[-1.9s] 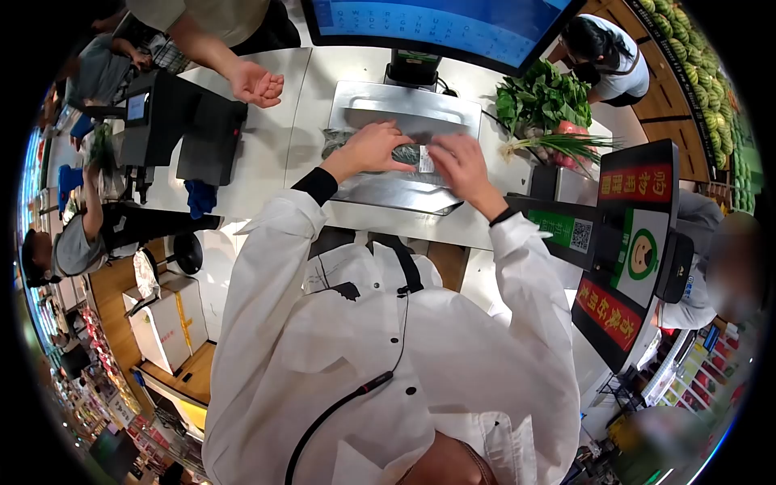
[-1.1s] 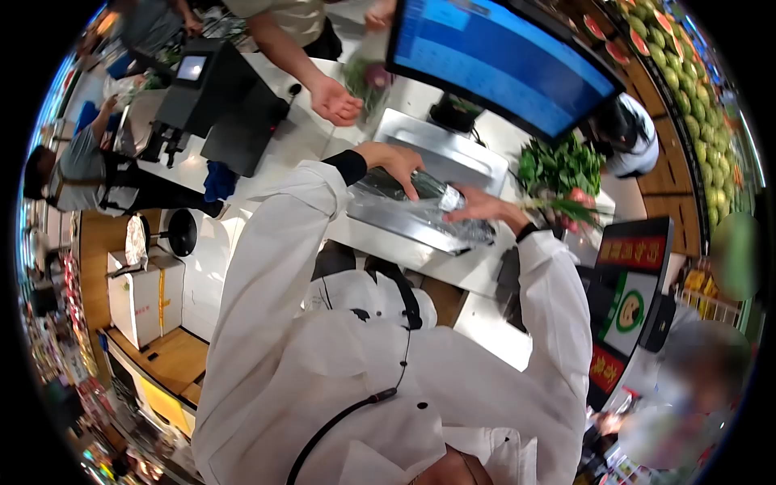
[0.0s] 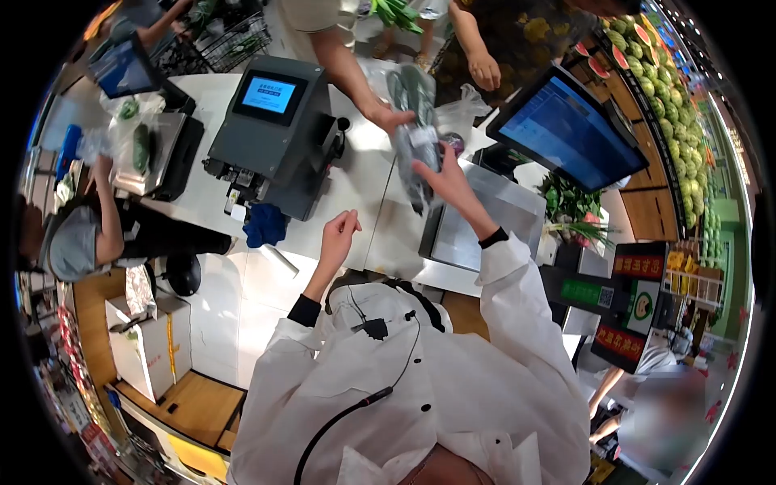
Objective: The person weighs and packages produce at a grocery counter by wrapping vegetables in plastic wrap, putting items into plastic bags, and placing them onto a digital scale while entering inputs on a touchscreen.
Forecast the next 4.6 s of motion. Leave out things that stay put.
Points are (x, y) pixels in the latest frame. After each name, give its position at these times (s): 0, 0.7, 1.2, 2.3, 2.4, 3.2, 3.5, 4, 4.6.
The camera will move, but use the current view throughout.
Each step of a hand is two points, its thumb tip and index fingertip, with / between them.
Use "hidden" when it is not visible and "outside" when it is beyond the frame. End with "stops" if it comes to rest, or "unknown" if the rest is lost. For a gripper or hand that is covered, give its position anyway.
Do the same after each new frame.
roll of plastic bags: hidden (549, 372) (549, 372) (556, 374) (548, 362) (410, 244) (398, 238) (377, 218) (358, 233)
clear plastic bag: hidden hidden hidden hidden hidden hidden hidden (446, 233) (465, 259)
left hand: (355, 212)/(356, 231) (365, 220)/(370, 215) (328, 216)/(329, 212) (389, 251)/(384, 240) (462, 305)/(461, 283) (374, 226)/(409, 219) (370, 207)/(407, 218) (365, 204)/(390, 213) (350, 221)/(373, 222)
right hand: (421, 161)/(441, 142) (417, 233)/(416, 225) (475, 316)/(477, 313) (553, 373)/(553, 373) (541, 358)/(545, 355) (434, 260)/(426, 257) (421, 230)/(419, 233) (512, 229)/(504, 229) (559, 278)/(547, 282)

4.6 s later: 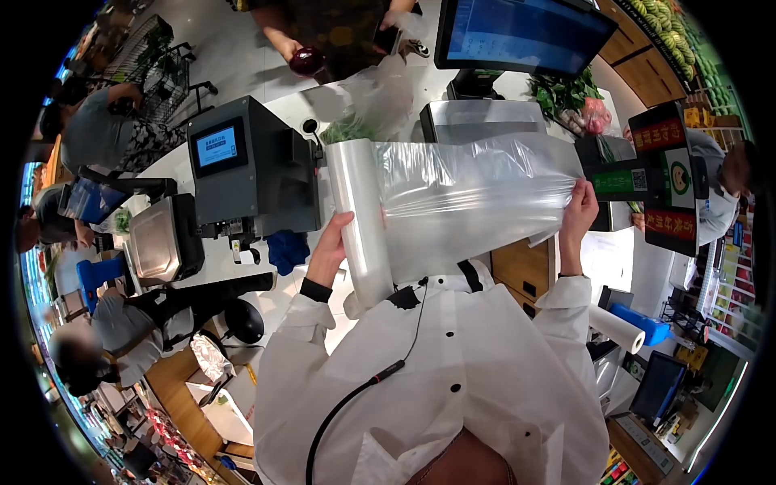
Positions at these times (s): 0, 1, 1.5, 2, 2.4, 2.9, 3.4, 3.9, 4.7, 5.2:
bag of green pods: (353, 129) (353, 129) (353, 129) (353, 129) (354, 139) (398, 156) (515, 153) (510, 135) (534, 146) (501, 147)
roll of plastic bags: (360, 222) (617, 244) (608, 230) stops
clear plastic bag: (475, 200) (575, 333) (585, 281) (442, 238) (353, 264) (425, 223) (504, 250) (497, 235) (459, 256) (410, 227)
left hand: (349, 214)/(373, 204) (603, 259)/(613, 229) (593, 239)/(597, 214) (435, 247)/(435, 245) (348, 271)/(350, 270) (398, 198)/(406, 192) (446, 171)/(483, 157) (430, 167)/(452, 139) (443, 224)/(458, 218) (381, 209)/(383, 194)
right hand: (581, 180)/(571, 188) (619, 371)/(610, 374) (598, 281)/(594, 286) (435, 153)/(439, 137) (353, 106)/(362, 104) (453, 91)/(451, 99) (652, 22)/outside (662, 8)/outside (624, 92)/(629, 114) (550, 116)/(537, 119)

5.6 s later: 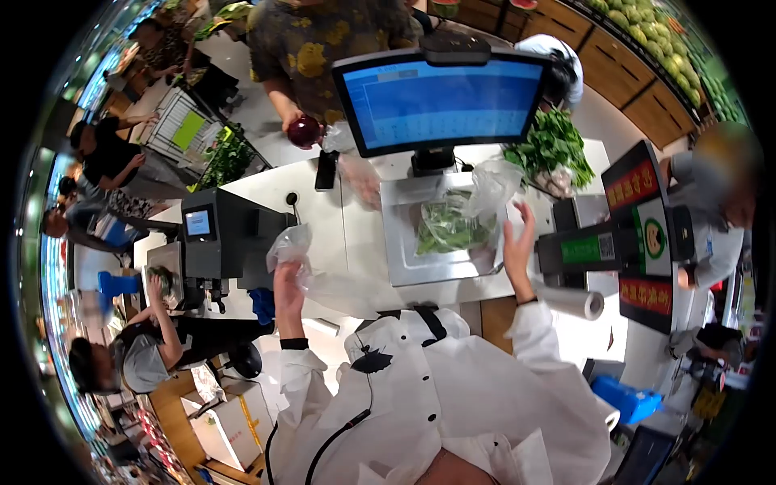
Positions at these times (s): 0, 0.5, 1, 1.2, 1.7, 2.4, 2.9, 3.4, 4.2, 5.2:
bag of green pods: (451, 227) (451, 227) (451, 227) (451, 227) (451, 227) (451, 227) (451, 227) (515, 217) (542, 278) (420, 304)
clear plastic bag: (297, 257) (228, 238) (295, 291) (322, 307) (325, 291) (358, 300) (422, 278) (462, 252) (410, 295) (290, 340)
white price label: hidden hidden hidden hidden hidden hidden (503, 279) (539, 236) hidden hidden
left hand: (290, 267)/(291, 261) (207, 223)/(217, 220) (277, 297)/(286, 295) (308, 311)/(308, 298) (318, 298)/(319, 291) (335, 277)/(340, 290) (436, 241)/(422, 219) (491, 217)/(484, 211) (422, 282)/(423, 290) (249, 127)/(283, 198)
right hand: (507, 221)/(522, 205) (428, 225)/(428, 213) (388, 151)/(390, 136) (394, 163)/(398, 150) (506, 295)/(508, 290) (503, 273)/(512, 262) (507, 277)/(512, 273) (508, 250)/(535, 240) (442, 249)/(410, 232) (384, 248)/(366, 223)

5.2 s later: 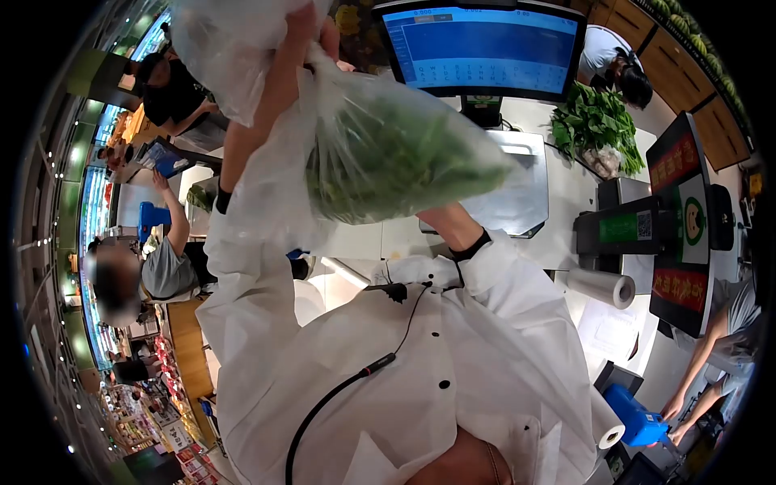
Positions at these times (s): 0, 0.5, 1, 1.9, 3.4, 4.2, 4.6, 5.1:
bag of green pods: (394, 152) (402, 126) (435, 142) (411, 185) (310, 241) (314, 233) (383, 201) (398, 172)
clear plastic bag: (276, 194) (273, 202) (297, 215) (303, 249) (251, 258) (237, 248) (334, 246) (387, 208)
white price label: hidden (517, 129) (598, 169) (447, 148) hidden hidden hidden hidden
left hand: (272, 11)/(296, 70) (290, 27)/(308, 74) (328, 30)/(336, 83) (344, 81)/(353, 136) (251, 218)/(250, 210) (263, 238)/(259, 228) (340, 196)/(337, 190) (365, 167)/(367, 174)
right hand: (405, 166)/(392, 144) (513, 153)/(515, 132) (611, 172)/(589, 121) (458, 174)/(451, 136) (290, 209)/(284, 218) (298, 212)/(291, 217) (380, 206)/(389, 196) (352, 108)/(372, 73)

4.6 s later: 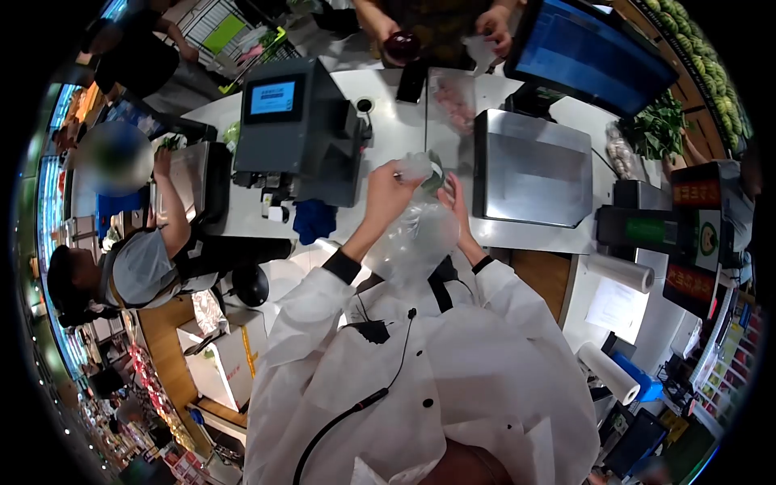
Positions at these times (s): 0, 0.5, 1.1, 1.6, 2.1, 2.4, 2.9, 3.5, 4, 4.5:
bag of green pods: (432, 179) (446, 148) (446, 148) (446, 148) (446, 148) (446, 148) (446, 148) (446, 148) (446, 148) hidden
clear plastic bag: (412, 240) (463, 190) (397, 206) (407, 218) (446, 216) (445, 234) (456, 249) (417, 231) (464, 206) (428, 208)
red onion: (401, 47) (401, 47) (505, 145) (464, 256) (445, 221) (444, 223) (473, 251) (479, 271) (487, 267) (417, 184)
left hand: (422, 177)/(415, 169) (437, 143)/(430, 149) (362, 193)/(370, 188) (410, 193)/(407, 191) (391, 184)/(388, 191) (381, 227)/(366, 226) (436, 234)/(429, 227) (346, 172)/(347, 183) (445, 214)/(435, 215) (471, 248)/(476, 244)
right hand: (443, 188)/(446, 177) (426, 69)/(456, 36) (527, 139)/(503, 122) (488, 264)/(463, 221) (438, 233)/(447, 206) (440, 240)/(445, 206) (483, 276)/(465, 245) (487, 288)/(469, 262) (494, 287)/(469, 234) (406, 186)/(426, 165)

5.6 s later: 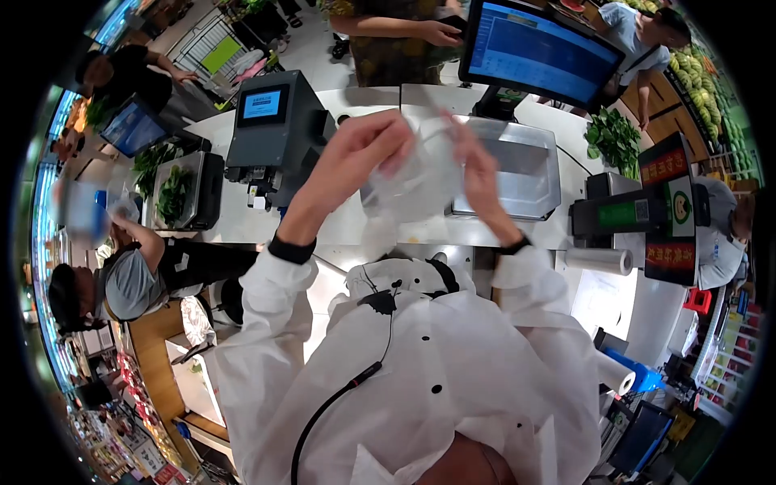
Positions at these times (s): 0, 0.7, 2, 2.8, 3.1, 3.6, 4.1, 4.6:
clear plastic bag: (415, 176) (463, 175) (486, 164) (498, 173) (498, 173) (498, 173) (498, 173) (497, 180)
red onion: hidden (500, 190) (510, 153) hidden hidden (531, 163) stops
left hand: (403, 126)/(398, 154) (487, 162)/(487, 169) (486, 141)/(488, 141) (440, 206)/(442, 213) (457, 205)/(459, 210) (481, 221)/(473, 224) (487, 237)/(477, 232) (530, 194)/(511, 182)
right hand: (455, 157)/(451, 156) (444, 141)/(445, 129) (516, 171)/(523, 171) (509, 77)/(514, 67) (518, 77)/(522, 68) (563, 230)/(564, 225) (547, 226)/(553, 219) (556, 233)/(558, 233)

